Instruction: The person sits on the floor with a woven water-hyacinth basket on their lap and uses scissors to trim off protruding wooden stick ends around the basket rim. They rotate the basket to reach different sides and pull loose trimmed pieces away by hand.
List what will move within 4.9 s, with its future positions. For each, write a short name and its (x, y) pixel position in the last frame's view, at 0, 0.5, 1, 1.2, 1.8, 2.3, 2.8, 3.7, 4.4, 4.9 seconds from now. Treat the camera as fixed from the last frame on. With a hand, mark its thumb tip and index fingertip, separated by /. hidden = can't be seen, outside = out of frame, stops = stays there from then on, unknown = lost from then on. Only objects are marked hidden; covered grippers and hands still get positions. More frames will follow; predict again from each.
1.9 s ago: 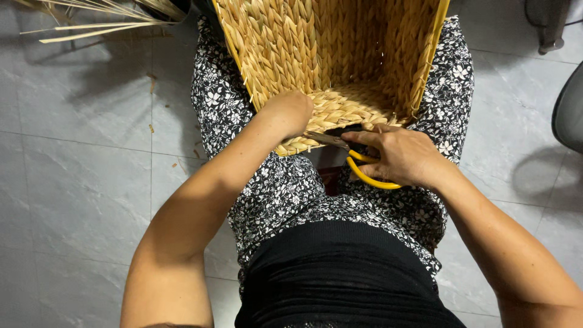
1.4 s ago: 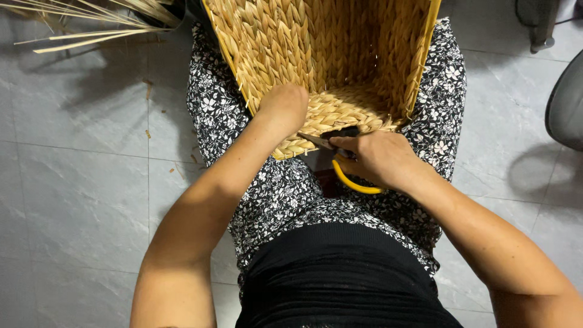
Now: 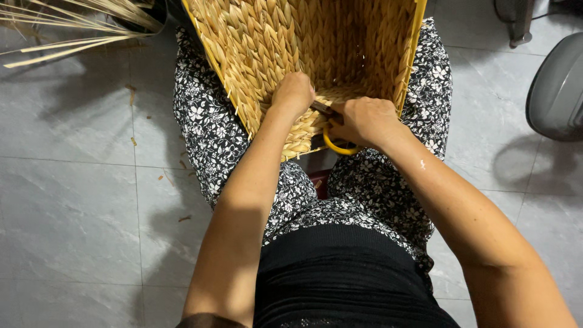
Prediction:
woven water-hyacinth basket: (305, 58) (303, 57) (303, 58) (303, 58) (302, 57) (298, 50) (298, 47) (296, 49) (300, 47) (299, 46)
yellow-handled scissors: (335, 118) (340, 122) (335, 118) (332, 112) (348, 133) (400, 155) (383, 136) (369, 120) (343, 125) (338, 119)
left hand: (310, 90)/(305, 92) (294, 75)/(295, 77) (292, 88)/(293, 87) (295, 90)/(295, 91) (299, 76)/(297, 73) (324, 86)/(328, 87) (329, 87)/(325, 82) (332, 84)/(324, 79) (329, 81)/(323, 77) (328, 81)/(322, 76)
right hand: (328, 131)/(345, 117) (340, 132)/(343, 110) (330, 139)/(338, 109) (325, 133)/(336, 110) (349, 149)/(352, 121) (400, 196)/(409, 143) (381, 172)/(392, 119) (365, 155)/(380, 108) (337, 136)/(359, 108) (336, 122)/(354, 111)

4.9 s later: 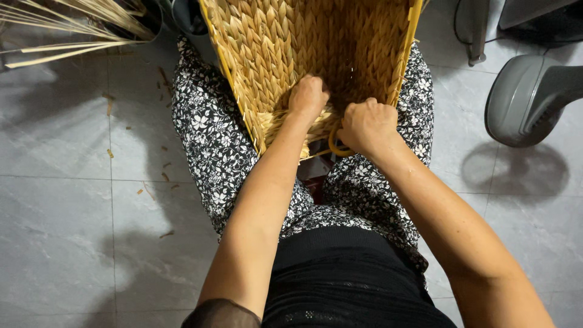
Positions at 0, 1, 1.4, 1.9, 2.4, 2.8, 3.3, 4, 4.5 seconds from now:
woven water-hyacinth basket: (310, 60) (309, 64) (309, 64) (309, 64) (305, 67) (305, 68) (304, 70) (306, 70) (320, 73)
yellow-handled scissors: (342, 128) (402, 130) (420, 162) (422, 158) (402, 152) (401, 155) (396, 151) (380, 146) (380, 147)
small trimmed straw piece: hidden (326, 72) (349, 107) (372, 114) (372, 111) (311, 97) hidden hidden (206, 115)
left hand: (328, 93)/(321, 88) (321, 68)/(319, 74) (350, 115)/(346, 112) (375, 123)/(367, 122) (375, 118)/(366, 123) (317, 107)/(315, 98) (327, 123)/(322, 126) (333, 116)/(328, 119) (207, 126)/(197, 114)
right hand: (340, 130)/(355, 120) (403, 150)/(405, 118) (422, 186)/(424, 149) (423, 182)/(426, 146) (402, 167)/(404, 141) (402, 166)/(402, 145) (399, 168)/(398, 137) (377, 158)/(377, 134) (378, 159)/(379, 135)

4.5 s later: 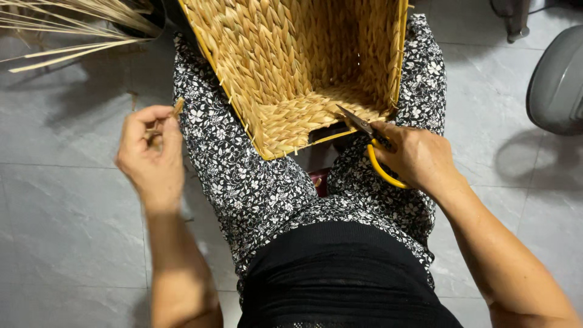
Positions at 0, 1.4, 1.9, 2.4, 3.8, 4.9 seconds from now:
woven water-hyacinth basket: (299, 57) hidden (306, 60) (296, 58) (286, 57) (285, 59)
yellow-handled scissors: (375, 137) (395, 160) (382, 155) (377, 157) (421, 134) (418, 133)
right hand: (373, 150)/(375, 124) (396, 182)/(398, 143) (383, 170)/(385, 139) (375, 176)/(380, 142) (419, 150)/(424, 128) (417, 145)/(426, 135)

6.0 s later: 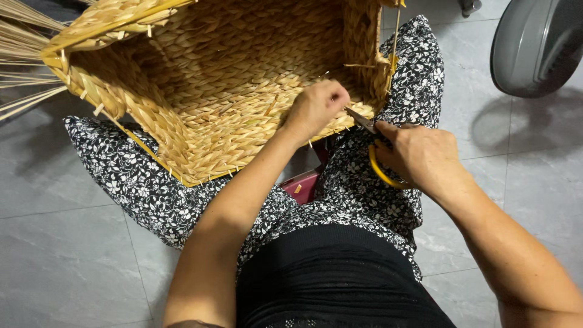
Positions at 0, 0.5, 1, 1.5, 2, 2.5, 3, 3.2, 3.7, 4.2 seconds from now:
yellow-handled scissors: (378, 135) (378, 120) (357, 120) (351, 105) (343, 105) (346, 105) (348, 98) (348, 98) (341, 93) (340, 94)
left hand: (345, 94)/(342, 98) (342, 93)/(337, 92) (326, 80)/(324, 81) (322, 83)/(317, 83) (313, 85)/(309, 84) (307, 72)/(311, 69) (322, 75)/(319, 74) (322, 73)/(322, 74) (321, 74)/(326, 70) (320, 77)/(320, 78)
right hand: (381, 146)/(379, 119) (377, 146)/(380, 105) (357, 136)/(364, 116) (354, 125)/(355, 88) (339, 119)/(348, 97) (345, 125)/(351, 99) (341, 120)/(366, 92) (341, 120)/(364, 95) (341, 105)/(353, 94) (345, 104)/(357, 103)

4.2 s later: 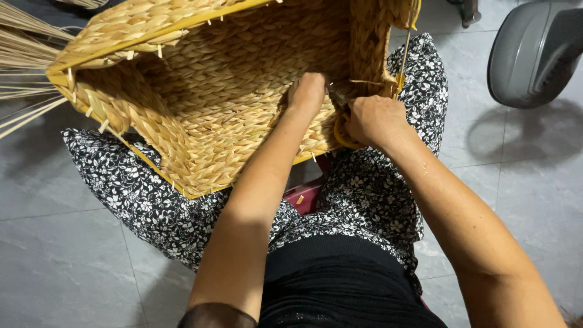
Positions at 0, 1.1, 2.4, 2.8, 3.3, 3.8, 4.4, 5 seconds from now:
woven water-hyacinth basket: (241, 80) (241, 79) (245, 81) (245, 81) (245, 81) (245, 84) (249, 82) (255, 76)
yellow-handled scissors: (345, 109) (346, 110) (354, 128) (362, 156) (362, 165) (344, 171) (339, 161) (302, 131)
left hand: (324, 89)/(324, 90) (325, 95)/(322, 93) (285, 88)/(282, 91) (304, 137)/(302, 131) (295, 127)/(292, 129) (295, 149)/(292, 148) (251, 104)/(249, 104) (266, 115)/(262, 112)
right hand: (351, 120)/(363, 118) (349, 119)/(362, 115) (354, 149)/(361, 114) (368, 185)/(368, 144) (365, 194)/(368, 155) (349, 199)/(344, 156) (347, 182)/(337, 148) (307, 149)/(301, 120)

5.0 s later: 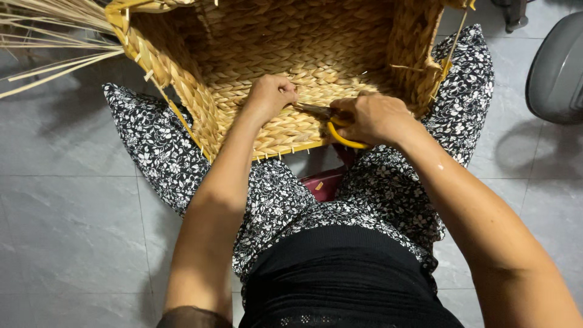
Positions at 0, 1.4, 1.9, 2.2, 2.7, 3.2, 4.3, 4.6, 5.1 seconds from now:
woven water-hyacinth basket: (291, 56) (304, 57) (306, 55) (306, 54) (305, 55) (303, 56) (303, 57) (303, 58) (313, 55)
yellow-handled scissors: (333, 115) (306, 107) (286, 106) (285, 108) (283, 109) (280, 112) (310, 107) (330, 101) (295, 112)
left hand: (297, 97)/(292, 94) (262, 90)/(258, 88) (262, 90)/(260, 86) (262, 88)/(258, 84) (253, 86)/(251, 89) (248, 76)/(247, 77) (274, 83)/(273, 87) (243, 90)/(246, 86) (246, 94)/(248, 93)
right hand: (336, 133)/(333, 104) (314, 125)/(307, 95) (291, 120)/(282, 101) (289, 119)/(280, 103) (285, 121)/(296, 106) (280, 121)/(278, 107) (317, 116)/(305, 96) (335, 121)/(330, 93) (303, 128)/(297, 101)

